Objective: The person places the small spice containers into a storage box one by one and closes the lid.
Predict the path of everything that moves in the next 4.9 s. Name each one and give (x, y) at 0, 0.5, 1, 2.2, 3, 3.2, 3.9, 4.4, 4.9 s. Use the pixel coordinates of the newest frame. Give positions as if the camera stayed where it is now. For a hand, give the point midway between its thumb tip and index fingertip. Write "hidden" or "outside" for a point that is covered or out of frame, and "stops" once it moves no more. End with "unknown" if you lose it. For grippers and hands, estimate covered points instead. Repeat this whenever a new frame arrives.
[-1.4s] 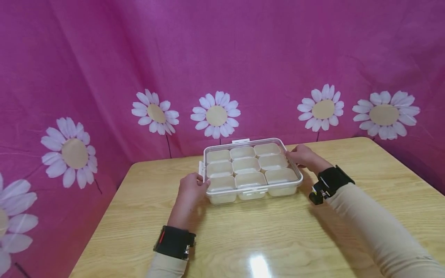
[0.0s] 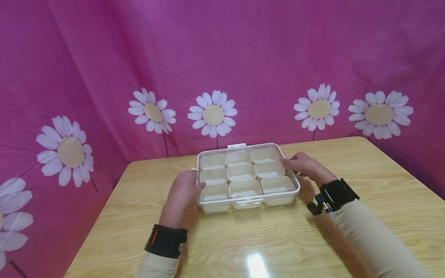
left hand: (207, 178) (204, 178) (203, 177) (203, 176) (244, 193) (244, 194) (245, 195) (240, 199) (245, 199)
right hand: (283, 165) (282, 165) (283, 164) (284, 162) (284, 163) (284, 163) (257, 186) (257, 194) (254, 194)

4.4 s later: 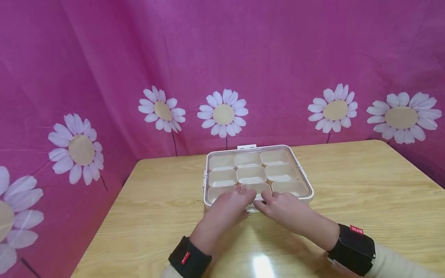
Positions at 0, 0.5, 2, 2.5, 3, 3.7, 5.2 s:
right hand: (268, 199) (265, 199) (271, 196) (269, 195) (251, 152) (248, 156) unknown

